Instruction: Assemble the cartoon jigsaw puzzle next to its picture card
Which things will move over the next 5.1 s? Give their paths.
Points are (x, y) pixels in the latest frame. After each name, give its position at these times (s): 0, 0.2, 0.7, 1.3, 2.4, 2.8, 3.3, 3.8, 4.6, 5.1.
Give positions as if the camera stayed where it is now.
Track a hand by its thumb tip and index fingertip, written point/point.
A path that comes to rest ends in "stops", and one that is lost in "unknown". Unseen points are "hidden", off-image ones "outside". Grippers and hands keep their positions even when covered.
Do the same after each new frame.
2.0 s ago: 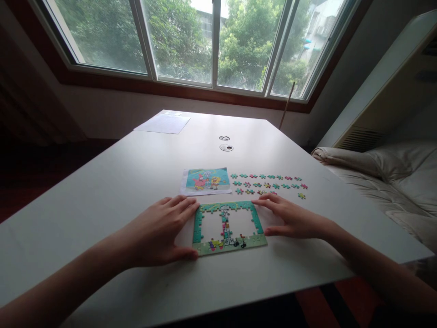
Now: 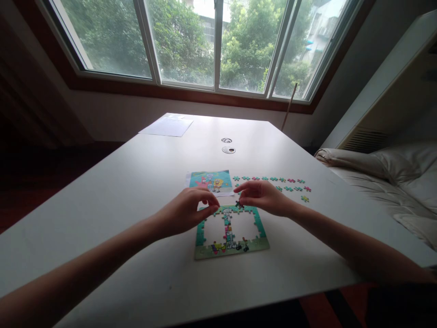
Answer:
pink and teal puzzle piece: (240, 204) (232, 223) (227, 211) (224, 206) (224, 202) (226, 212) (223, 216) (222, 228) stops
left hand: (218, 208)/(218, 212) (227, 218)/(226, 223) (223, 210)/(221, 216) (222, 204)/(220, 212) (211, 201)/(211, 206) (218, 211)/(220, 213) (216, 217)/(218, 220) (214, 226)/(216, 229) (214, 227)/(218, 226) (217, 229)/(220, 226)
right hand: (240, 204)/(234, 194) (233, 222)/(227, 209) (230, 211)/(228, 205) (231, 208)/(230, 210) (231, 201)/(232, 203) (234, 212)/(235, 213) (230, 216)/(232, 217) (230, 231)/(228, 229) stops

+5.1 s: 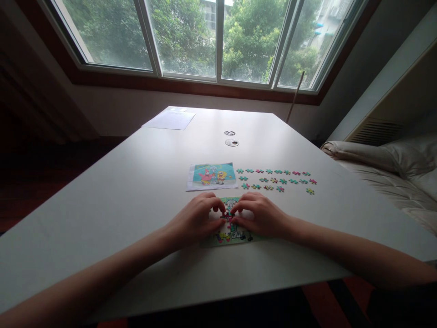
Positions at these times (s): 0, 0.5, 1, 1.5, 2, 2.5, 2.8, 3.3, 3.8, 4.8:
pink and teal puzzle piece: (228, 218) (232, 202) (231, 207) (227, 197) (228, 209) (229, 220) stops
left hand: (221, 219)/(224, 216) (234, 203)/(228, 206) (228, 204)/(226, 208) (226, 198)/(224, 203) (221, 207)/(219, 211) (213, 220)/(227, 224) (212, 219)/(228, 223) (207, 216)/(220, 214) (197, 230)/(204, 204) (199, 241)/(205, 204)
right hand: (233, 220)/(232, 216) (232, 210)/(236, 212) (237, 210)/(240, 214) (238, 199)/(238, 198) (236, 210)/(235, 211) (234, 218)/(233, 216) (233, 219)/(232, 220) (248, 213)/(240, 212) (271, 225)/(258, 198) (296, 195)/(290, 187)

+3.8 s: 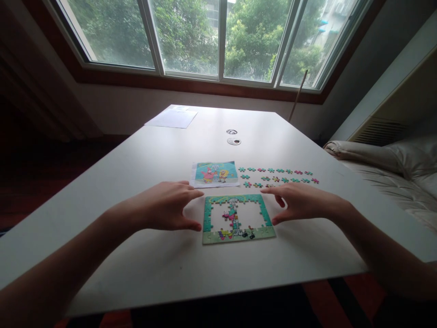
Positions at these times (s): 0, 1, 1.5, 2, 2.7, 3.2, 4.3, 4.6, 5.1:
pink and green puzzle piece: (309, 173) (309, 173) (309, 173) (312, 171) (277, 169) (239, 207) (233, 191) (231, 193) (230, 199)
left hand: (199, 226)/(207, 201) (201, 237)/(207, 201) (201, 236)/(208, 198) (201, 235)/(208, 199) (212, 199)/(212, 195) (235, 207)/(232, 212) (234, 193)/(228, 198) (232, 192)/(228, 198) (230, 200)/(227, 207)
right hand: (273, 222)/(260, 196) (298, 194)/(292, 186) (320, 178)/(319, 178) (312, 174)/(309, 171) (279, 171)/(278, 168) (237, 203)/(233, 196) (238, 197)/(240, 198) (236, 202)/(239, 204) (232, 198)/(233, 199)

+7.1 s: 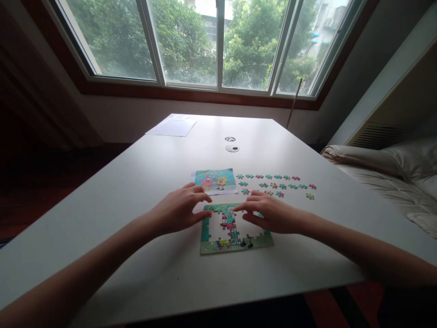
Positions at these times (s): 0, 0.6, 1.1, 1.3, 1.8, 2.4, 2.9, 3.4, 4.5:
bright pink puzzle piece: (312, 187) (312, 187) (312, 187) (312, 187) (312, 187) (313, 186) (310, 183) (251, 208) (225, 211)
left hand: (210, 212)/(211, 205) (203, 217)/(205, 202) (203, 235)/(209, 208) (202, 237)/(208, 210) (202, 235)/(206, 210) (201, 225)/(205, 205) (201, 221)/(206, 209) (215, 218)/(218, 218) (219, 214)/(222, 207)
right hand: (243, 217)/(234, 214) (266, 226)/(259, 207) (267, 227)/(260, 209) (266, 227)/(260, 209) (267, 222)/(260, 206) (316, 187)/(312, 186) (308, 186)/(313, 186) (253, 207)/(249, 202) (232, 211)/(232, 211)

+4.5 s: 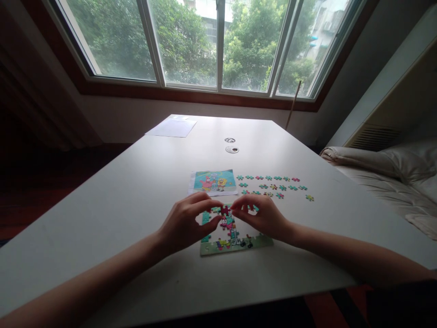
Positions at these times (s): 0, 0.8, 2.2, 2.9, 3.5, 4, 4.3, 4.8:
bright pink puzzle piece: (226, 211) (220, 236) stops
left hand: (220, 215)/(223, 208) (198, 235)/(217, 239) (197, 235)/(216, 239) (198, 236)/(213, 238) (196, 224)/(206, 229) (196, 223)/(205, 228) (197, 222)/(207, 226) (204, 225)/(213, 230)
right hand: (233, 212)/(232, 211) (227, 235)/(227, 237) (229, 236)/(226, 237) (248, 209)/(246, 212) (295, 177)/(293, 179) (308, 179)/(306, 179) (302, 179)/(297, 178) (291, 178)/(295, 177)

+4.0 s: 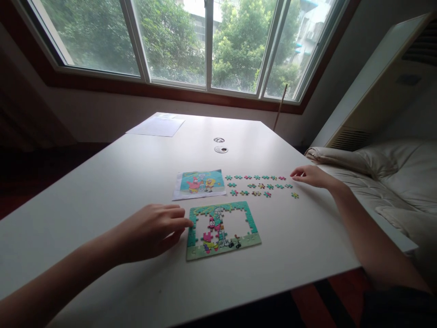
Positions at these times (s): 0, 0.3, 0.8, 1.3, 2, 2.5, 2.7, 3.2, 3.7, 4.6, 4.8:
magenta puzzle piece: (283, 178) (283, 178) (278, 173) (221, 212) (209, 218) (211, 223) (212, 234) stops
left hand: (181, 228)/(191, 232) (182, 226)/(193, 230) (189, 230)/(199, 234) (209, 222)/(211, 225) (211, 215)/(209, 221) (205, 219)/(205, 223) (195, 236)/(205, 236) (197, 247)/(213, 246) (198, 245)/(213, 243) (184, 218)/(190, 218) (184, 218)/(190, 219)
right hand: (293, 178)/(291, 178) (288, 178)/(283, 177) (278, 177)/(281, 177) (224, 221)/(224, 213) (219, 223)/(216, 212) (220, 230)/(220, 221) (220, 240)/(219, 231) (218, 240)/(217, 235) (216, 237)/(219, 241) (251, 175)/(251, 177) (263, 169)/(263, 171)

